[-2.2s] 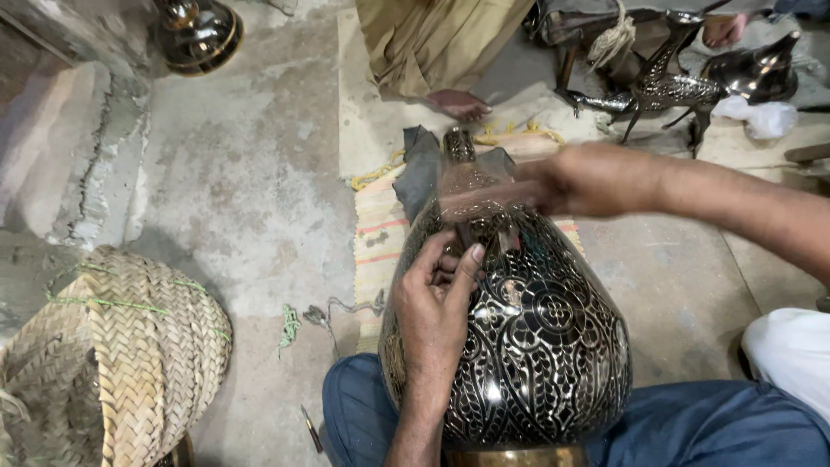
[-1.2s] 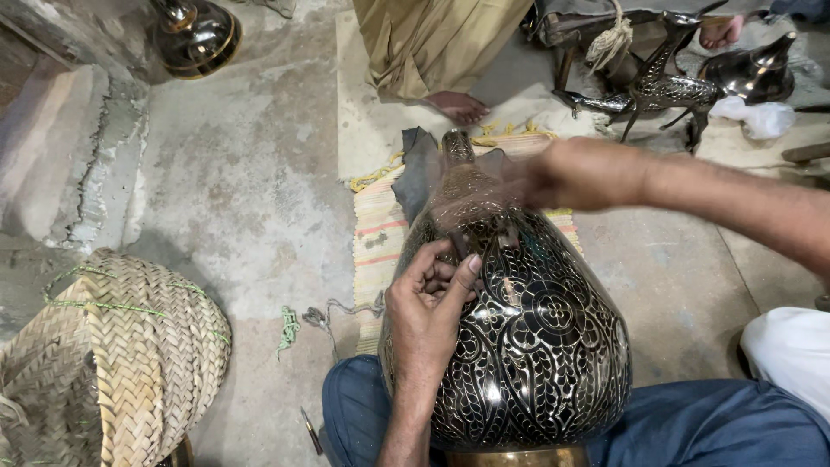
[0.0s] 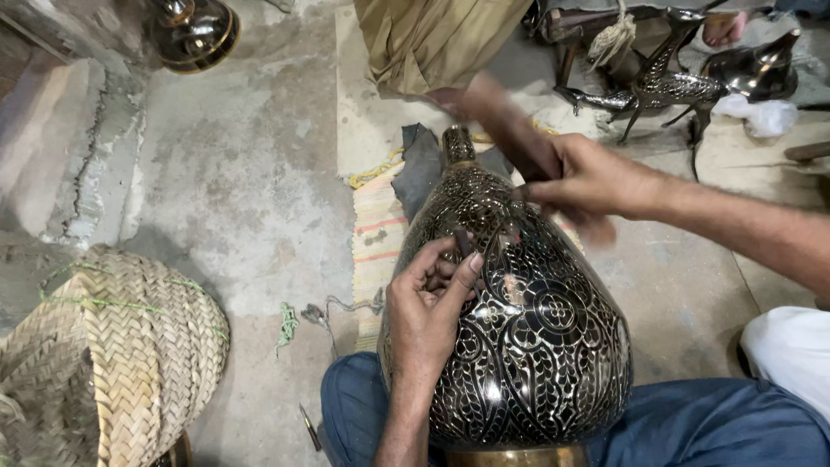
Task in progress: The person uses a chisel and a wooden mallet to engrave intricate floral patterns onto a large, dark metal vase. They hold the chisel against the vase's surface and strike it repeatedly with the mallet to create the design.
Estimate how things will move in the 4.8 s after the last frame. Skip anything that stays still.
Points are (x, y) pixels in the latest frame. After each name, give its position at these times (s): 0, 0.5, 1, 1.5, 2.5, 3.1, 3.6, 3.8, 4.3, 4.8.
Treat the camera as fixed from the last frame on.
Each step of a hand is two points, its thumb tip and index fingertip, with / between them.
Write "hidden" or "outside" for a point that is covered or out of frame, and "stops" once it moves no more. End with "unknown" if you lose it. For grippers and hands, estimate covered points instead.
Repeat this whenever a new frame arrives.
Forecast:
large dark engraved metal vase: (506, 324) (506, 324) (506, 324) (506, 324) (485, 307) (499, 306) (501, 349) (498, 342) (498, 317) (496, 299)
wooden stick mallet: (538, 158) (534, 177) (544, 200) (543, 176) hidden hidden hidden hidden hidden hidden
small metal chisel: (466, 250) (471, 250) (473, 251) (472, 252) (422, 449) (303, 446) (306, 437) hidden hidden hidden
small round-headed metal chisel: hidden hidden hidden hidden hidden hidden hidden hidden (297, 429) (400, 390)
left hand: (475, 263)/(463, 244) (478, 265)/(463, 243) (482, 267)/(469, 249) (483, 269)/(466, 244) (429, 445)/(425, 441) (309, 444)/(301, 426) (310, 438)/(304, 434) (308, 417)/(297, 422) (310, 417)/(297, 409) (396, 403)/(389, 370)
right hand: (527, 195)/(539, 187) (545, 222)/(534, 199) (546, 221)/(538, 193) (537, 211)/(527, 164) (550, 361)/(553, 338) (556, 384)/(560, 365) (533, 402)/(536, 374) (539, 395)/(543, 374) (551, 386)/(560, 371) (556, 362)/(558, 352)

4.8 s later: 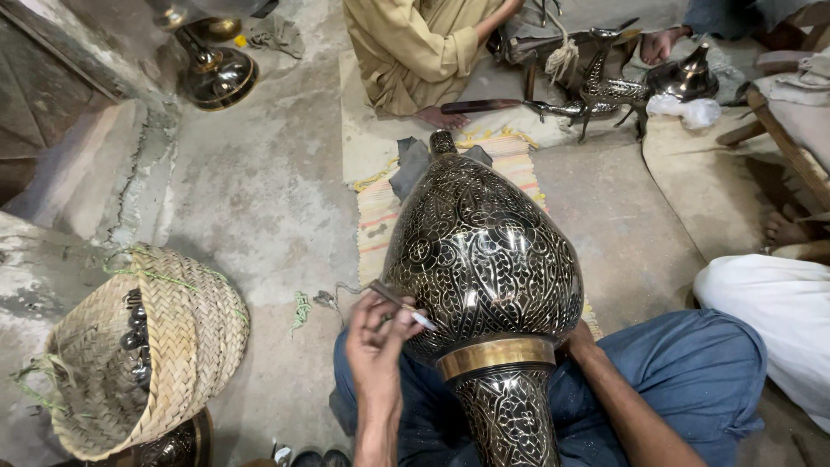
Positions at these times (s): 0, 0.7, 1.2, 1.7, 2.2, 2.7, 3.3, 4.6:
wooden stick mallet: hidden (597, 254) (594, 233) (521, 224) (530, 195) (525, 200) (539, 192) (567, 204)
small round-headed metal chisel: (402, 305) (470, 253) (478, 255) (448, 273) (449, 274) (445, 264) (448, 276) (451, 275)
left hand: (399, 311)/(392, 292) (475, 268)/(469, 242) (477, 270)/(481, 247) (466, 285)/(451, 269) (467, 282)/(457, 274) (463, 282)/(456, 269) stops
right hand: (537, 326)/(539, 320) (580, 271)/(593, 257) (569, 248)/(580, 224) (534, 247)/(509, 201) (517, 217)/(499, 182) (537, 223)/(515, 176) (539, 216)/(511, 164) (553, 217)/(540, 184)

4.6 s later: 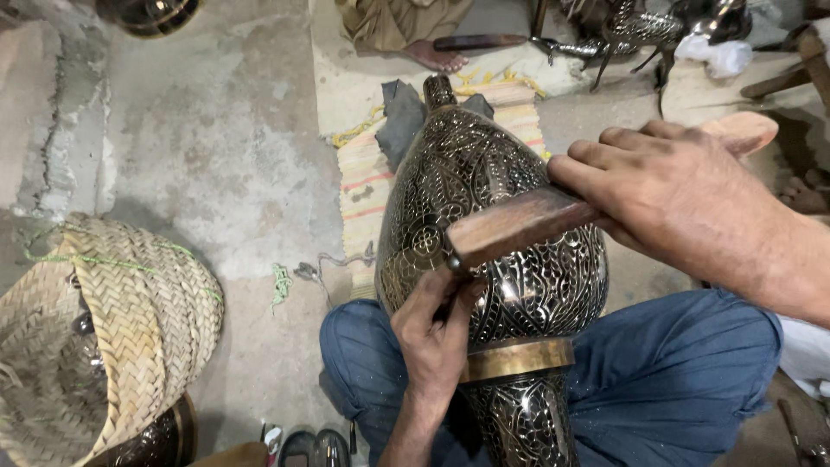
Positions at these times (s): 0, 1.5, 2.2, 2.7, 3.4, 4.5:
wooden stick mallet: (603, 191) (591, 196) (609, 198) (617, 203) (616, 199) (600, 208)
small round-headed metal chisel: (456, 272) (455, 270) (491, 254) stops
left hand: (471, 283)/(466, 263) (465, 276)/(464, 258) (488, 271)/(489, 240) (484, 269)/(485, 241) stops
right hand: (582, 205)/(570, 165) (576, 212)/(560, 165) (588, 206)/(597, 183) (590, 216)/(601, 199) (594, 212)/(603, 194) (590, 224)/(595, 180)

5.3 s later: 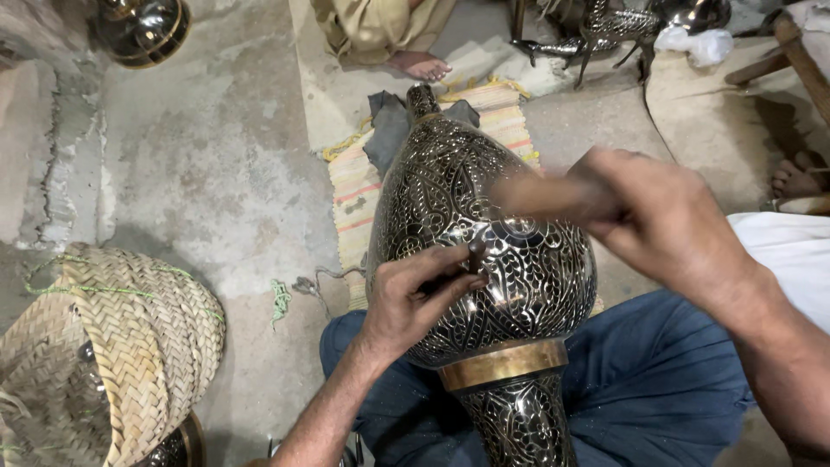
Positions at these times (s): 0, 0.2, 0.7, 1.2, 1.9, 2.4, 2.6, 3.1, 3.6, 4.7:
wooden stick mallet: (597, 200) (606, 193) (583, 212) (675, 148) (725, 140) (713, 156) (603, 208) (682, 152) (592, 220) (585, 222)
left hand: (469, 280)/(469, 250) (470, 276)/(470, 247) (472, 276)/(474, 246) (469, 277)/(472, 246) (469, 276)/(473, 241) (468, 274)/(472, 243) (468, 276)/(474, 245) (467, 275)/(471, 243) (468, 274)/(472, 242) (460, 264)/(466, 243)
right hand: (575, 216)/(583, 187) (575, 203)/(592, 185) (568, 230)/(575, 203) (606, 178)/(615, 179) (632, 166)/(645, 163) (654, 147)/(660, 161) (600, 205)/(599, 195) (613, 180)/(618, 174) (581, 231)/(592, 212) (591, 240)/(591, 202)

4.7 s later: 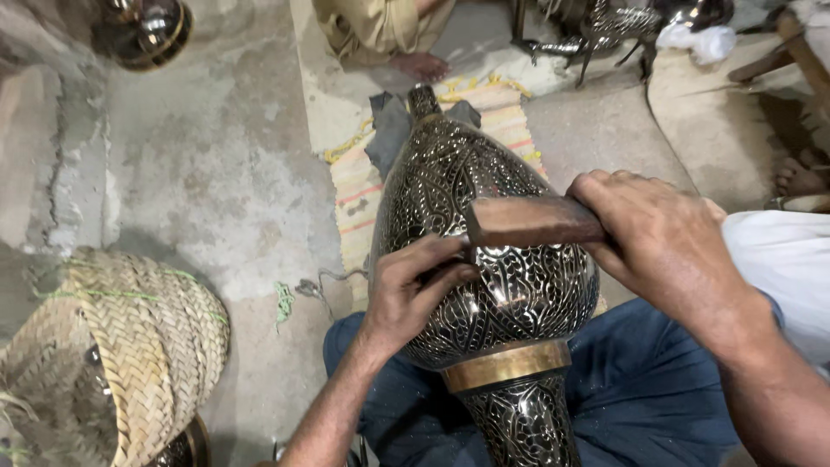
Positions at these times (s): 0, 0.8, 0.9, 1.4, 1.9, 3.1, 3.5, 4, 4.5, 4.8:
wooden stick mallet: (586, 221) (604, 245) (604, 242) (722, 207) (657, 222) (617, 231) (618, 219) (607, 233) stops
small round-headed metal chisel: (471, 256) (498, 254) (501, 257) (495, 253) (495, 251) stops
left hand: (462, 263)/(468, 243) (489, 276)/(499, 245) (490, 277)/(503, 246) (487, 274)/(493, 241) (487, 273)/(494, 240) (487, 271)/(492, 236) (487, 269)/(492, 236) (486, 265)/(494, 236) stops
right hand: (593, 237)/(591, 200) (604, 271)/(610, 216) (604, 267)/(611, 213) (623, 221)/(628, 220) (610, 232)/(639, 223) (618, 238)/(626, 215) (604, 248)/(607, 224) (613, 250)/(620, 225) (610, 249)/(619, 209) (608, 240)/(619, 218)

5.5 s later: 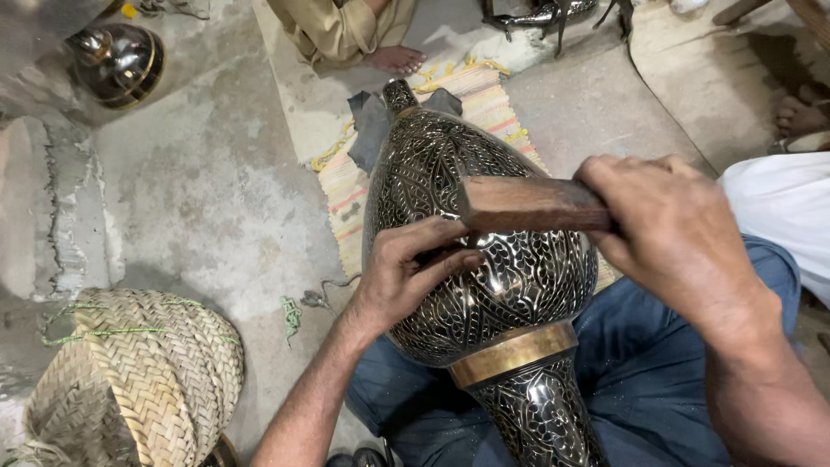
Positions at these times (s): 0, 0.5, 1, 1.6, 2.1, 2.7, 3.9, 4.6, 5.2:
wooden stick mallet: (587, 205) (583, 207) (582, 204) (593, 193) (586, 200) (587, 190) (588, 188) (582, 197) (584, 215)
small round-headed metal chisel: (473, 240) (471, 243) (471, 241) (471, 230) (467, 237) (469, 233) (474, 227) (467, 233) (394, 221)
left hand: (474, 258)/(474, 225) (473, 261)/(474, 230) (470, 260)/(477, 225) (466, 251)/(468, 220) (463, 253)/(464, 221) (465, 250)/(468, 218) (471, 251)/(473, 217) (469, 249)/(471, 215) (400, 229)/(399, 208)
right hand: (585, 213)/(591, 190) (584, 217)/(586, 186) (587, 199)/(592, 188) (568, 210)/(568, 169) (583, 212)/(594, 188) (573, 195)/(585, 173) (574, 194)/(580, 176) (589, 213)/(592, 175) (584, 232)/(584, 204)

